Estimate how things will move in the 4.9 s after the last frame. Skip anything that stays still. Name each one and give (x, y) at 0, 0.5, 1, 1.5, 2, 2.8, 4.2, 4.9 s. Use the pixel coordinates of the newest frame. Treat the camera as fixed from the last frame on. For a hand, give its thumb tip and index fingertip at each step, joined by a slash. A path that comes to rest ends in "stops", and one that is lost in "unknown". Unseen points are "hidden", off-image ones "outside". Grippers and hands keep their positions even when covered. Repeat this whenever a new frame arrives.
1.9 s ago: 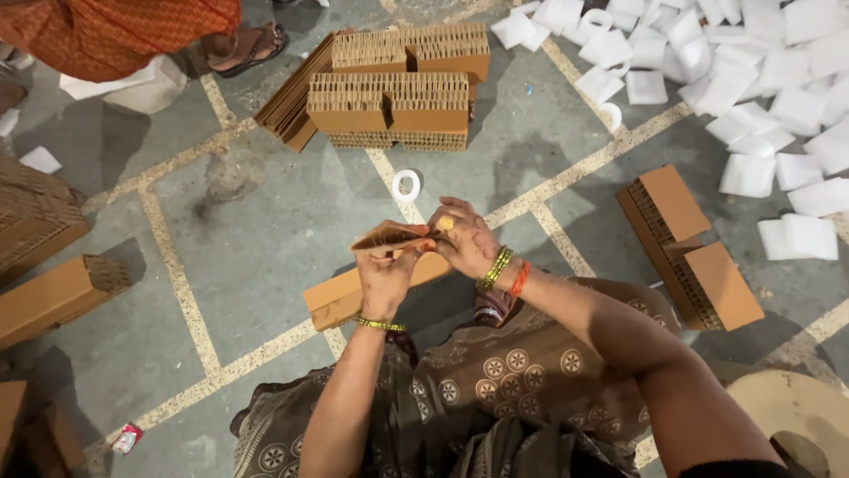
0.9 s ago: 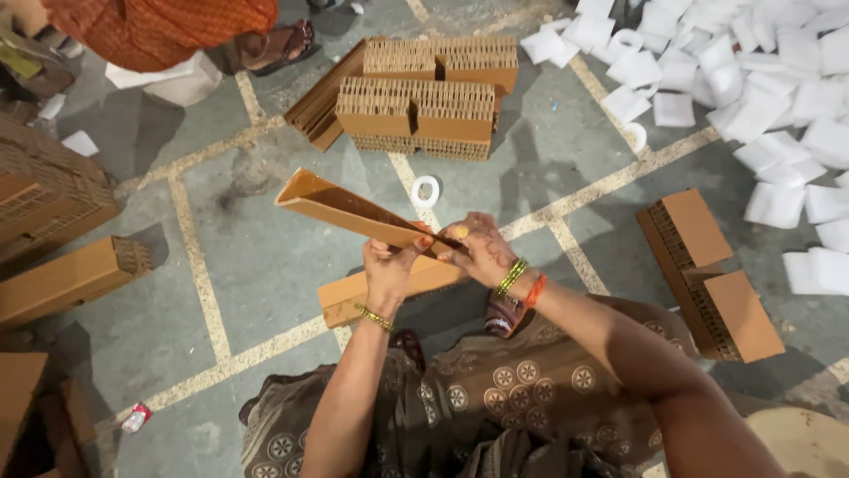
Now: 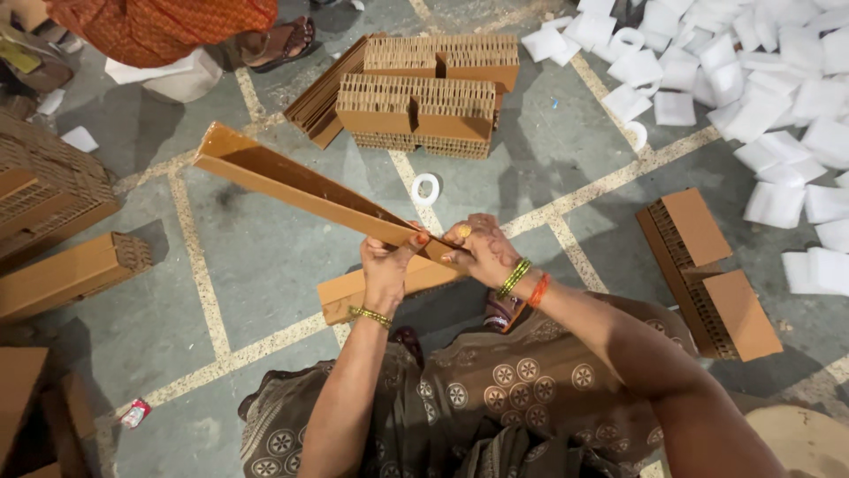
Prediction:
long brown cardboard angle strip: (329, 199) (307, 189) (305, 177) (332, 203) (347, 210) (376, 217) (421, 237) (404, 224)
left hand: (423, 237)/(414, 225) (394, 229)/(376, 203) (429, 241)/(421, 227) (391, 226)/(375, 203) (418, 235)/(412, 218) (400, 229)/(393, 213) (425, 236)/(417, 228) (383, 233)/(368, 201)
right hand: (443, 258)/(446, 240) (461, 270)/(452, 229) (447, 263)/(449, 247) (458, 254)/(459, 229) (440, 257)/(433, 214) (438, 255)/(432, 209) (445, 245)/(453, 232) (449, 257)/(439, 216)

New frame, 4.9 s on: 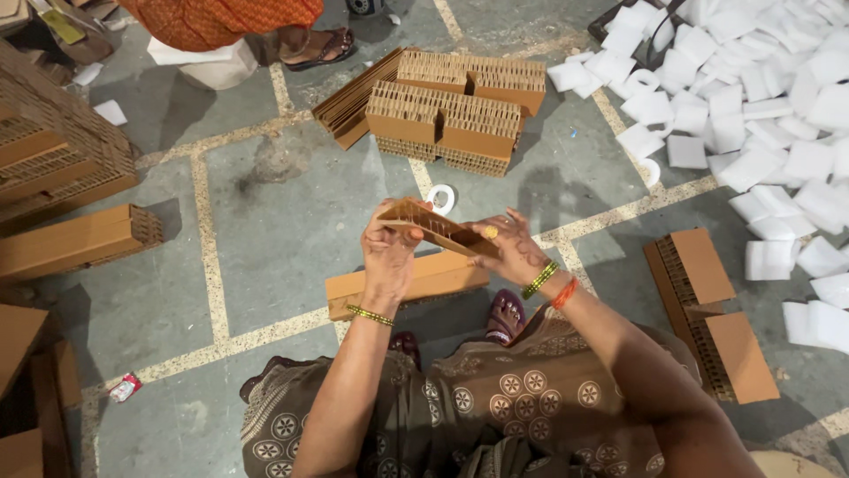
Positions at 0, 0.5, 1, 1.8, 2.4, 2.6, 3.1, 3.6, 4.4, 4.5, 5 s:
long brown cardboard angle strip: (435, 228) (430, 226) (398, 205) (356, 205) (342, 186) (343, 183) (331, 199) (337, 216) (379, 206) (379, 207) (399, 226)
left hand: (422, 231)/(411, 200) (452, 243)/(447, 235) (424, 230)/(402, 194) (411, 231)/(400, 205) (443, 245)/(438, 232) (438, 243)/(432, 227) (427, 241)/(419, 219) (439, 246)/(434, 225) (448, 242)/(441, 228) (450, 243)/(443, 227) (417, 228)/(415, 214)
right hand: (470, 268)/(465, 227) (464, 256)/(471, 245) (474, 260)/(473, 227) (493, 278)/(481, 233) (473, 269)/(473, 255) (470, 275)/(468, 242) (480, 271)/(486, 245) (472, 277)/(471, 220) (468, 267)/(475, 252) (468, 268)/(470, 241) (474, 258)/(482, 244)

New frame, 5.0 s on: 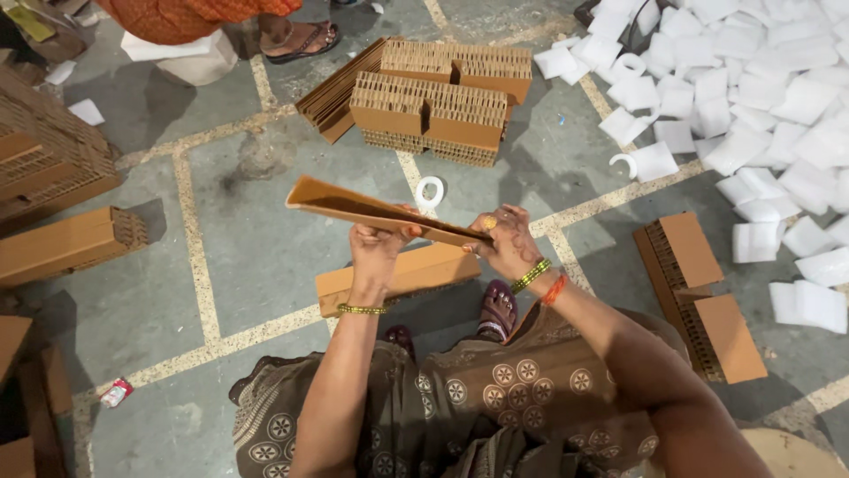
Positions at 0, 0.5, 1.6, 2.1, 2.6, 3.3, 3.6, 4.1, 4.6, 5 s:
long brown cardboard angle strip: (387, 219) (405, 218) (428, 229) (430, 230) (441, 234) (425, 226) (420, 227) (416, 216) (402, 228) (380, 219)
left hand: (406, 220)/(403, 206) (434, 232)/(428, 209) (420, 234)/(411, 201) (411, 227)/(407, 217) (430, 235)/(426, 213) (386, 220)/(375, 197) (380, 221)/(370, 193) (403, 222)/(387, 185) (419, 230)/(414, 215) (398, 220)/(385, 200)
right hand: (464, 250)/(472, 235) (457, 252)/(456, 219) (463, 257)/(461, 230) (460, 265)/(455, 214) (457, 257)/(461, 232) (470, 267)/(462, 217) (467, 266)/(461, 229) (461, 258)/(464, 231) (460, 278)/(454, 213) (470, 265)/(464, 224)

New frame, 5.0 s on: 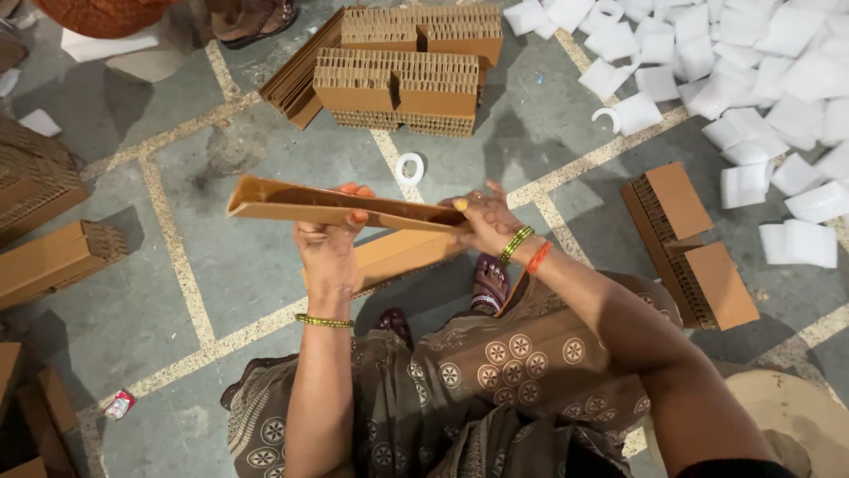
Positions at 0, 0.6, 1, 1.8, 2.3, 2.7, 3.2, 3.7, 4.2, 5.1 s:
long brown cardboard angle strip: (348, 208) (325, 202) (318, 193) (361, 194) (369, 187) (380, 194) (380, 211) (386, 223) (387, 225) (391, 238)
left hand: (362, 210)/(346, 189) (380, 217)/(360, 186) (356, 211)/(312, 164) (211, 219)/(247, 189) (214, 194)/(251, 189) (256, 196)/(268, 192) (287, 232)/(295, 227) (306, 246)/(308, 243) (310, 248)/(311, 245) (335, 262)/(321, 251)
right hand: (450, 244)/(439, 203) (473, 222)/(472, 159) (484, 175)/(461, 191) (500, 164)/(492, 160) (500, 174)/(495, 157) (498, 179)/(495, 163) (469, 186)/(468, 174) (462, 191)/(466, 182) (463, 193)/(461, 183) (454, 236)/(450, 200)

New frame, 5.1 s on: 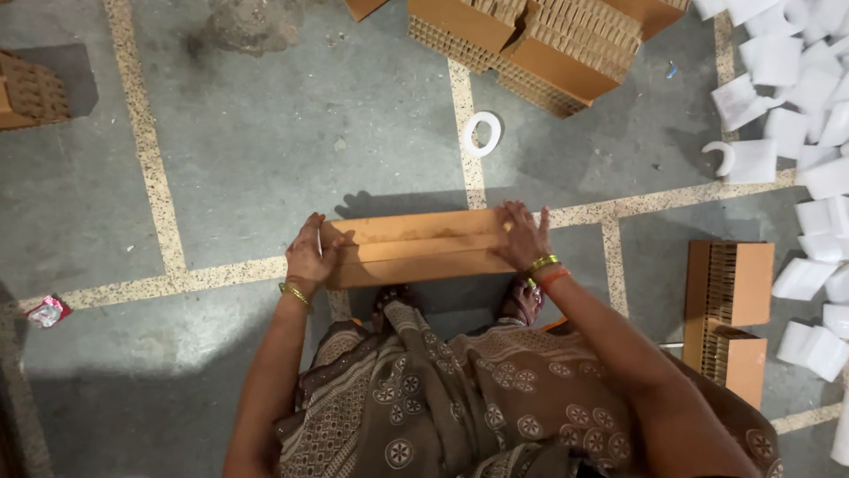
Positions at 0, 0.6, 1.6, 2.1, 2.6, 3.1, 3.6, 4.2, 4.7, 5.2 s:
long brown cardboard angle strip: (415, 228) (412, 229) (420, 244) (420, 242) (428, 241) (427, 241) (411, 235) (406, 246) (417, 237) (412, 240)
left hand: (338, 242)/(319, 216) (367, 275)/(340, 214) (351, 287)/(346, 227) (344, 276)/(342, 231) (412, 272)/(415, 226) (416, 272)/(415, 223) (332, 262)/(333, 218) (345, 298)/(325, 230) (336, 230)/(328, 226) (363, 234)/(351, 205)
right hand: (488, 249)/(500, 203) (492, 286)/(475, 223) (493, 283)/(487, 222) (491, 270)/(482, 224) (447, 260)/(438, 223) (446, 257)/(437, 223) (494, 247)/(474, 217) (485, 265)/(489, 222) (486, 230)/(498, 214) (464, 237)/(469, 219)

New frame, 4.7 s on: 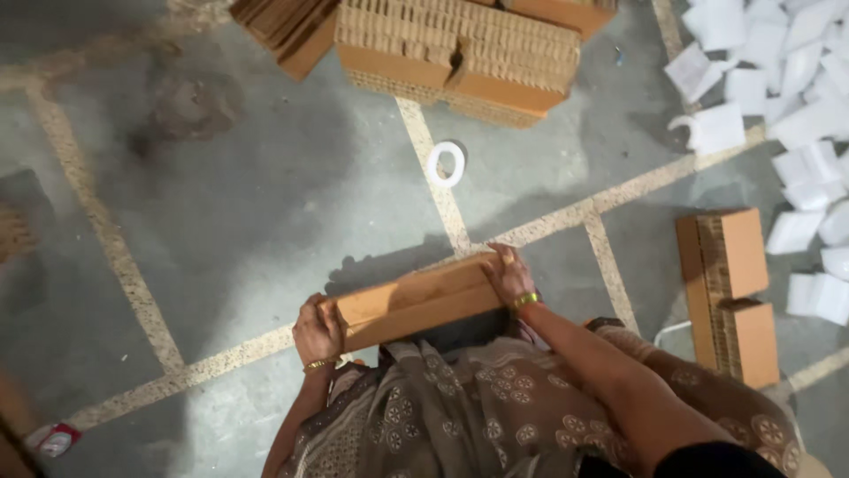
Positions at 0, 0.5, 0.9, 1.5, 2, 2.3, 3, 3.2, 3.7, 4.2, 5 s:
long brown cardboard angle strip: (414, 288) (410, 291) (429, 288) (429, 286) (433, 287) (433, 286) (427, 284) stops
left hand: (330, 304)/(322, 298) (359, 299)/(341, 271) (417, 290)/(402, 257) (438, 297)/(421, 263) (406, 297)/(380, 267) (357, 292)/(322, 266) (340, 288)/(305, 270) (409, 297)/(394, 259) (362, 294)/(334, 263) (365, 320)/(311, 274) (346, 324)/(289, 278)
right hand: (482, 264)/(491, 244) (462, 276)/(462, 255) (441, 290)/(436, 269) (440, 288)/(437, 271) (441, 285)/(437, 264) (443, 286)/(438, 264) (438, 284)/(435, 262) stops

